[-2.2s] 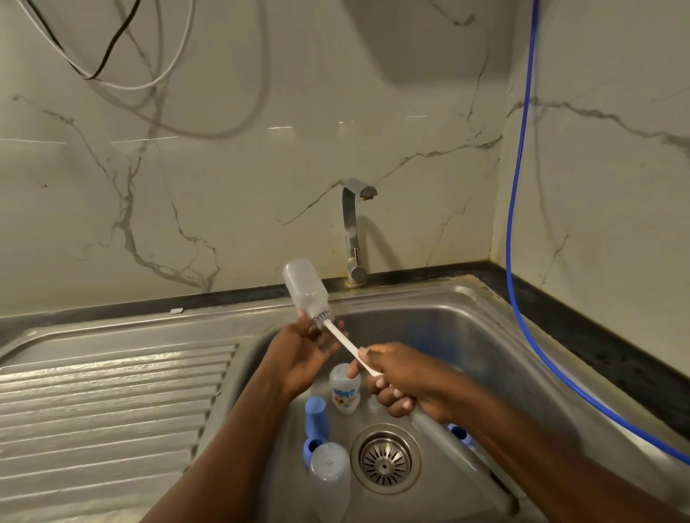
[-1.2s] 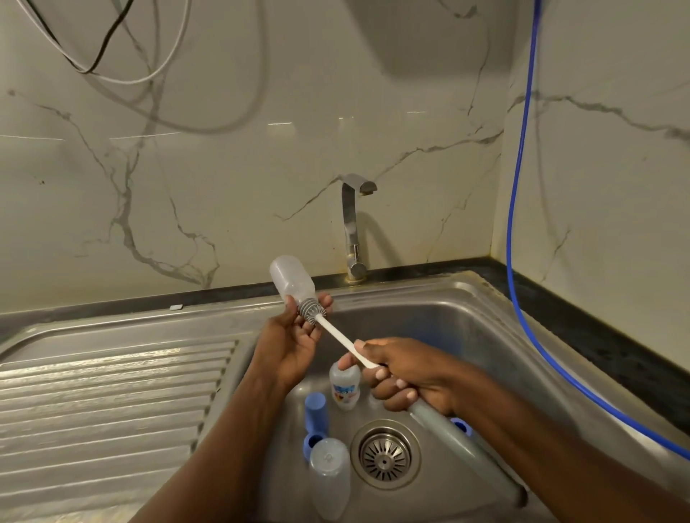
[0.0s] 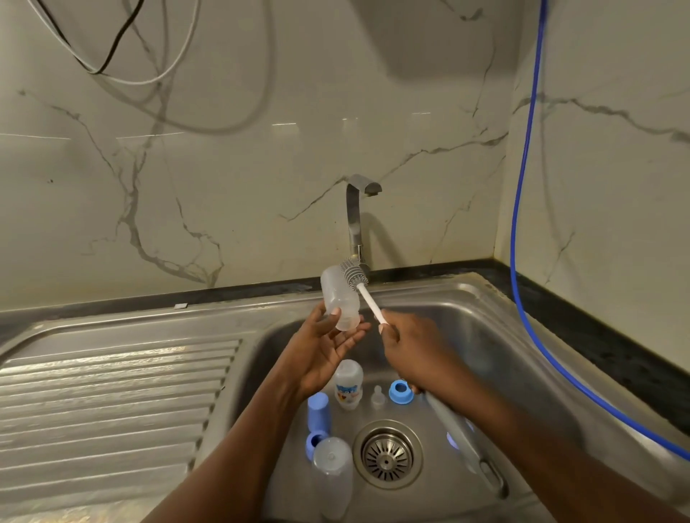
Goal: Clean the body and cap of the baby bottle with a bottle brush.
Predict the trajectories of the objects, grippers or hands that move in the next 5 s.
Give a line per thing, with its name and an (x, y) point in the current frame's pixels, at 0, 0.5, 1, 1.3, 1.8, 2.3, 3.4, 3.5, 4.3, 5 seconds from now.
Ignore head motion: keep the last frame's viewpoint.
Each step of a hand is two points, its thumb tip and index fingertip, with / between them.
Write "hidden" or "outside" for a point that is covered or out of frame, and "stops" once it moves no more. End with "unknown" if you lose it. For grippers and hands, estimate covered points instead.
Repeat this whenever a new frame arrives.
white and grey bottle brush: (378, 316) (365, 332) (373, 322) (378, 318) (351, 353) (382, 322) (362, 339) (354, 352) (375, 327) (386, 322)
plain translucent baby bottle: (340, 295) (321, 311) (331, 300) (340, 308) (296, 312) (340, 315) (321, 317) (303, 317) (339, 321) (346, 311)
left hand: (341, 313)/(342, 300) (321, 311)/(325, 312) (322, 306)/(333, 305) (339, 304)/(351, 312) (298, 314)/(299, 313) (345, 312)/(343, 313) (320, 315)/(317, 311) (303, 316)/(302, 313) (345, 315)/(339, 315) (346, 311)/(352, 314)
right hand: (383, 322)/(384, 339) (370, 336)/(367, 353) (379, 326)/(374, 343) (383, 324)/(374, 335) (357, 355)/(358, 370) (387, 327)/(376, 332) (368, 344)/(363, 360) (362, 358)/(356, 373) (380, 331)/(370, 341) (388, 325)/(374, 324)

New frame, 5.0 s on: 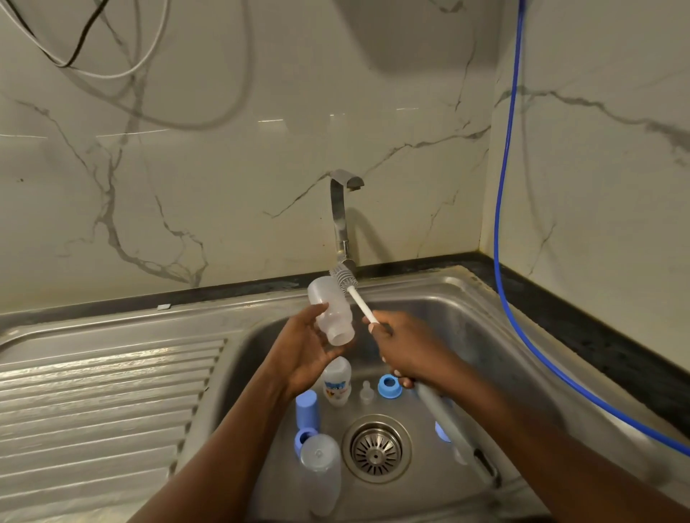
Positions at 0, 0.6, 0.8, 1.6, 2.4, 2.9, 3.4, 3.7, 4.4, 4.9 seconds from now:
white and grey bottle brush: (371, 317) (343, 347) (362, 320) (340, 343) (342, 359) (352, 322) (341, 346) (357, 328) (352, 333) (355, 336)
plain translucent baby bottle: (331, 307) (287, 309) (320, 304) (289, 313) (277, 312) (314, 311) (289, 309) (312, 307) (306, 304) (305, 318)
left hand: (331, 307)/(338, 310) (286, 306)/(289, 308) (315, 304)/(321, 304) (298, 295)/(311, 302) (273, 311)/(284, 311) (321, 297)/(331, 306) (278, 306)/(297, 306) (306, 295)/(324, 300) (307, 308)/(318, 308) (318, 344)/(292, 297)
right hand: (373, 320)/(359, 319) (351, 352)/(347, 368) (365, 323)/(350, 325) (346, 350)/(342, 365) (347, 358)/(348, 382) (355, 327)/(349, 340) (346, 350)/(342, 364) (361, 330)/(358, 347) (354, 335)/(349, 349) (362, 340)/(358, 350)

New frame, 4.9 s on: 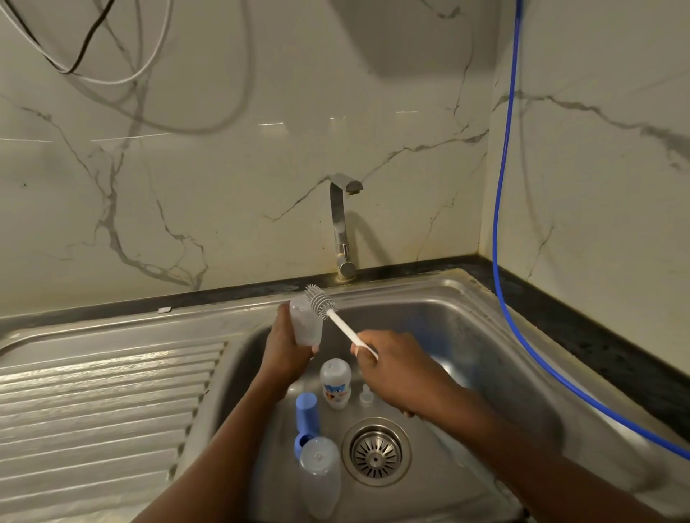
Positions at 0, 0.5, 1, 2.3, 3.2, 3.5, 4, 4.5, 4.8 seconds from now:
white and grey bottle brush: (355, 339) (366, 337) (377, 336) (363, 350) (343, 360) (389, 366) (435, 330) stops
plain translucent baby bottle: (305, 320) (325, 327) (327, 322) (312, 304) (300, 301) (271, 305) (342, 328) (372, 338) (428, 392)
left hand: (318, 346)/(292, 300) (325, 349)/(314, 299) (322, 346)/(314, 296) (324, 307)/(314, 309) (291, 305)/(314, 312) (278, 310)/(283, 314) (359, 353)/(341, 317) (377, 348)/(368, 307) (435, 406)/(419, 358)
right hand: (361, 342)/(357, 352) (371, 341)/(366, 355) (385, 342)/(376, 354) (372, 353)/(370, 361) (346, 365)/(331, 374) (366, 352)/(349, 363) (437, 337)/(432, 346) (436, 338)/(429, 340) (436, 345)/(432, 353)

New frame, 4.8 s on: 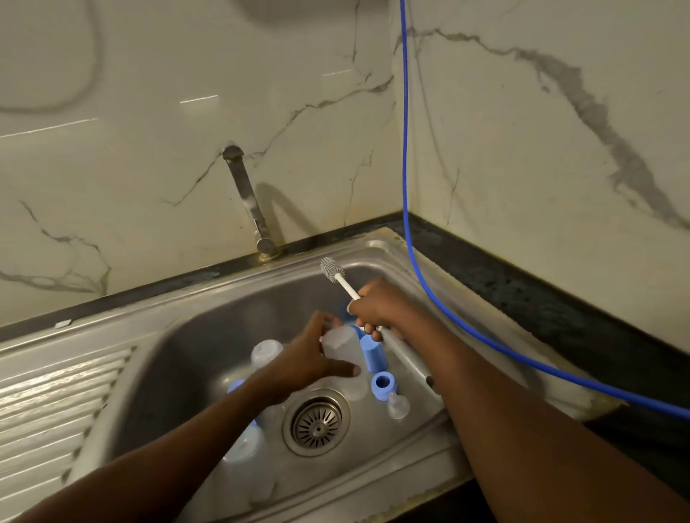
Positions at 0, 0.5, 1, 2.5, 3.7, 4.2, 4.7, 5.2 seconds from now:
white and grey bottle brush: (355, 295) (361, 296) (360, 295) (315, 304) (276, 314) (259, 316) (262, 320) (258, 327)
plain translucent baby bottle: (345, 358) (399, 405) (400, 409) (398, 422) stops
clear bottle nipple: (399, 407) (399, 407) (399, 407) (233, 306) (194, 315) (179, 314) (178, 314) (172, 311)
left hand: (358, 369)/(340, 325) (400, 429)/(399, 372) (387, 432)/(406, 369) (221, 305)/(230, 302) (196, 300)/(200, 304) (183, 299)/(183, 304) (182, 301)/(186, 302) (173, 300)/(176, 300)
right hand: (356, 309)/(353, 317) (366, 309)/(361, 316) (364, 308)/(360, 315) (320, 309)/(315, 306) (284, 317)/(288, 327) (270, 319)/(275, 323) (263, 322)/(272, 322) (251, 330)/(263, 323)

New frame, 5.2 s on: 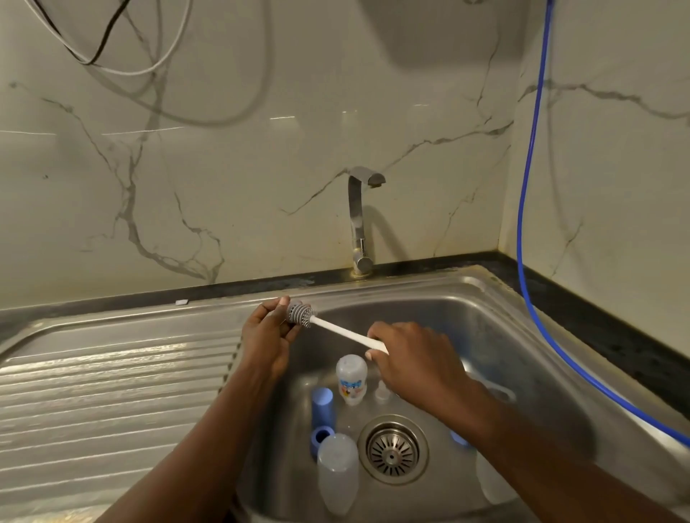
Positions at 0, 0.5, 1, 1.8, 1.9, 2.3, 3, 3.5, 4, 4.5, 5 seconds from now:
white and grey bottle brush: (370, 343) (372, 353) (369, 360) (356, 354) (363, 353) (355, 358) (464, 315) (456, 323) (453, 324) stops
clear bottle nipple: (285, 311) (285, 311) (281, 311) (282, 312) (284, 311) (282, 314) (347, 336) (454, 429) hidden hidden hidden
left hand: (286, 301)/(290, 302) (284, 300)/(291, 300) (281, 299)/(286, 301) (283, 304)/(287, 303) (284, 303)/(290, 301) (280, 304)/(287, 303) (341, 327)/(343, 321) (445, 417)/(451, 409) (470, 426)/(481, 427) (470, 430)/(485, 412) (461, 429)/(478, 415)
right hand: (364, 345)/(373, 340) (363, 351)/(372, 353) (361, 357)/(373, 360) (365, 349)/(366, 372) (358, 354)/(372, 361) (363, 351)/(358, 377) (465, 313)/(462, 330) (459, 323)/(457, 341) (455, 322)/(452, 341) stops

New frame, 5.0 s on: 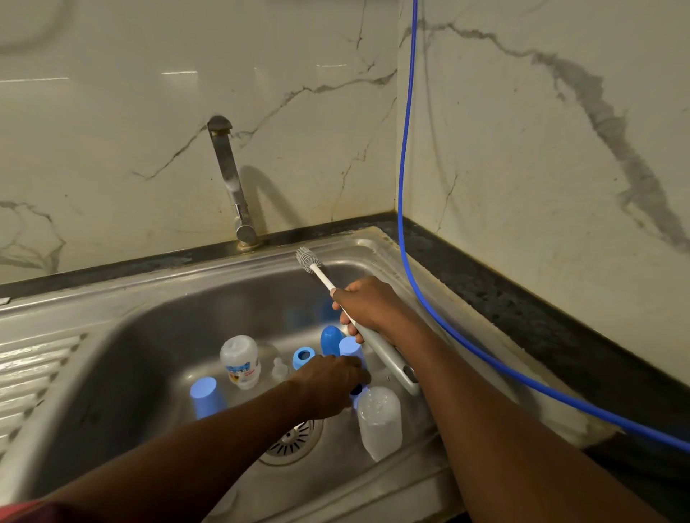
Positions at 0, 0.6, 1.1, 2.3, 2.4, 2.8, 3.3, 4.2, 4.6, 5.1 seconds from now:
white and grey bottle brush: (332, 289) (278, 295) (255, 319) (216, 327) (230, 329) (209, 339) (230, 319) (205, 347) (201, 342) (204, 340)
periwinkle blue screw ring cap: (358, 393) (186, 308) (175, 299) (165, 289) (155, 279) (167, 303) (183, 284) (130, 273) (170, 300) (170, 306)
left hand: (355, 393)/(372, 375) (182, 307)/(179, 302) (163, 297)/(178, 297) (141, 293)/(176, 294) (139, 296)/(173, 286) (143, 281)/(184, 296) (148, 283)/(186, 302) (116, 275)/(173, 274) (146, 286)/(191, 302) (150, 281)/(196, 304)
right hand: (336, 290)/(334, 306) (293, 301)/(274, 292) (263, 321)/(245, 318) (223, 325)/(205, 320) (221, 323)/(203, 317) (217, 340)/(202, 336) (235, 323)/(223, 313) (188, 329)/(171, 325) (210, 341)/(195, 342) (212, 344)/(200, 343)

